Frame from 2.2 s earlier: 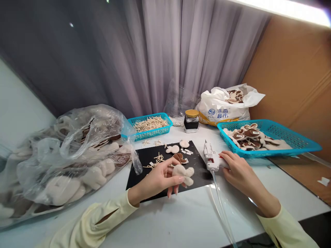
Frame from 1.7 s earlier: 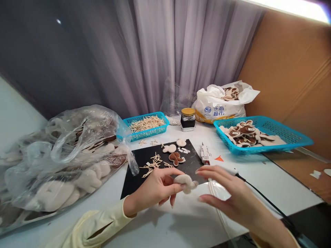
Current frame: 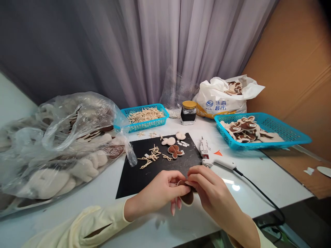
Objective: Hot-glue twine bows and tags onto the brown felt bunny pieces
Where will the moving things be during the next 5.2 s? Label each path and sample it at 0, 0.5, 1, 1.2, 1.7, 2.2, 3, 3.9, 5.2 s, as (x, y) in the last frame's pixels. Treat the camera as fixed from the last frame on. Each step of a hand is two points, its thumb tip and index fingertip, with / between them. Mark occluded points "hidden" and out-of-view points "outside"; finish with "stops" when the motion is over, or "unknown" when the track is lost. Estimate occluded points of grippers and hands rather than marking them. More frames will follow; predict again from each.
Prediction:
brown and cream felt bunny: (186, 192) (188, 186) (187, 187) (188, 187) (186, 182) (186, 182) (188, 181) (186, 185) (186, 187)
left hand: (195, 187)/(191, 190) (189, 177)/(192, 184) (188, 179)/(192, 184) (188, 179)/(193, 185) (188, 177)/(187, 180) (187, 177)/(187, 180) (188, 178)/(188, 180) (189, 182)/(187, 185) (188, 182)/(186, 187)
right hand: (195, 179)/(187, 186) (199, 187)/(185, 181) (198, 186)/(185, 180) (199, 186)/(184, 181) (195, 180)/(192, 181) (194, 179)/(195, 185) (198, 183)/(196, 188) (193, 185)/(184, 184) (192, 181)/(185, 182)

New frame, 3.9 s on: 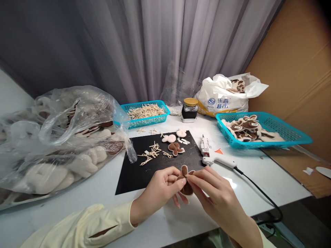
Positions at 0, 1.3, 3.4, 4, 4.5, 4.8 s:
brown and cream felt bunny: (186, 182) (187, 184) (179, 175) stops
white hot glue gun: (209, 154) (209, 154) (236, 151) (232, 183) (226, 182) (225, 182)
left hand: (189, 179)/(187, 182) (189, 180)/(187, 184) (180, 176)/(179, 176) (179, 173)/(179, 174) stops
right hand: (193, 182)/(184, 181) (193, 179)/(186, 179) (229, 162)/(223, 158) (231, 194)/(223, 204) (226, 193)/(219, 204) (225, 193)/(222, 207)

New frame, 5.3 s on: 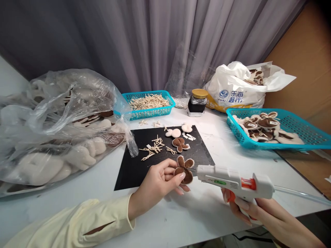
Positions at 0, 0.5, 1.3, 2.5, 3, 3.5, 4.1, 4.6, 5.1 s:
brown and cream felt bunny: (184, 171) (184, 171) (185, 171) (176, 168) (173, 185) (172, 187) (165, 171) (168, 173) (167, 173)
white hot glue gun: (236, 185) (237, 185) (237, 186) hidden (212, 152) stops
small twine bow: (171, 151) (171, 151) (171, 151) (171, 151) (171, 151) (168, 150) (177, 152) (165, 171) (166, 170)
left hand: (187, 174)/(184, 173) (187, 175)/(184, 174) (186, 175)/(186, 172) (176, 171)/(180, 165) (173, 192)/(178, 182) (172, 196)/(177, 187) (166, 176)/(170, 169) (169, 177)/(173, 172) (166, 172)/(171, 171)

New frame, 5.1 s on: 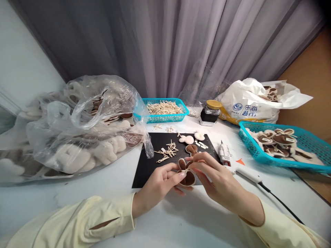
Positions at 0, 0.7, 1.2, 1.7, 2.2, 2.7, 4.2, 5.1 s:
left hand: (186, 172)/(189, 172) (187, 170)/(189, 171) (187, 172)/(188, 175) (186, 173)/(186, 177) (185, 174)/(183, 178) (185, 168)/(188, 171) (190, 178)/(190, 173) (188, 179)/(193, 177)
right hand: (197, 170)/(189, 173) (197, 175)/(194, 178) (193, 173)/(197, 179) (194, 180)/(197, 185) (192, 179)/(195, 184) (192, 173)/(195, 178) (195, 167)/(193, 169) (249, 168)/(242, 160)

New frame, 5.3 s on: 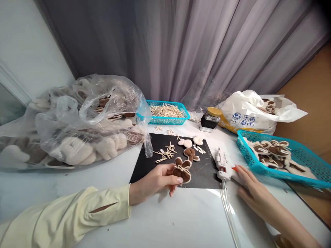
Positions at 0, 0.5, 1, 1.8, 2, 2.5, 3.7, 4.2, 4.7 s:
brown and cream felt bunny: (183, 171) (179, 162) (181, 165) (181, 166) (181, 166) (181, 165) (182, 172) (181, 167) (182, 169)
white hot glue gun: (224, 168) (249, 174) (231, 195) (228, 195) (228, 195) (229, 193) (228, 185) (225, 167) (224, 166)
small twine bow: (182, 168) (178, 159) (181, 162) (181, 163) (181, 163) (181, 163) (181, 173) (181, 163) (181, 165)
left hand: (184, 180)/(189, 176) (183, 170)/(185, 168) (185, 174)/(187, 173) (185, 175)/(187, 175) (185, 175)/(187, 175) (184, 174)/(186, 173) (186, 180)/(188, 179) (182, 176)/(185, 177) (183, 179)/(186, 179)
right hand: (240, 184)/(234, 166) (242, 189)/(246, 205) (225, 211)/(226, 231) (223, 209)/(237, 237) (223, 208)/(229, 232) (224, 206)/(220, 222) (224, 200)/(222, 218) (233, 176)/(230, 166) (208, 150)/(200, 151)

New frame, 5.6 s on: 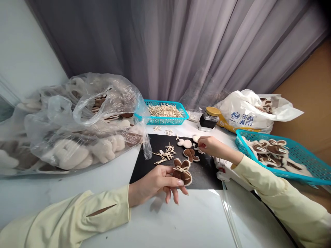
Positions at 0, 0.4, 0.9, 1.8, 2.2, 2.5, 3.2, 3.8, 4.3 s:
small white printed tag: (198, 148) (198, 149) (204, 159) hidden hidden hidden (203, 173) (197, 177) (196, 177)
left hand: (184, 183)/(186, 184) (184, 183)/(185, 184) (183, 180)/(186, 179) (184, 177)/(189, 172) (185, 179)/(191, 176) (186, 180)/(193, 178) (186, 178)/(189, 178) (189, 179)/(191, 178) (191, 181)/(191, 178)
right hand: (197, 148)/(199, 149) (196, 150)/(198, 150) (207, 160)/(203, 163) (192, 183)/(181, 176) (192, 179)/(186, 176) (191, 182)/(187, 177) (204, 178)/(198, 165) (198, 180)/(195, 177) (196, 179)/(197, 173)

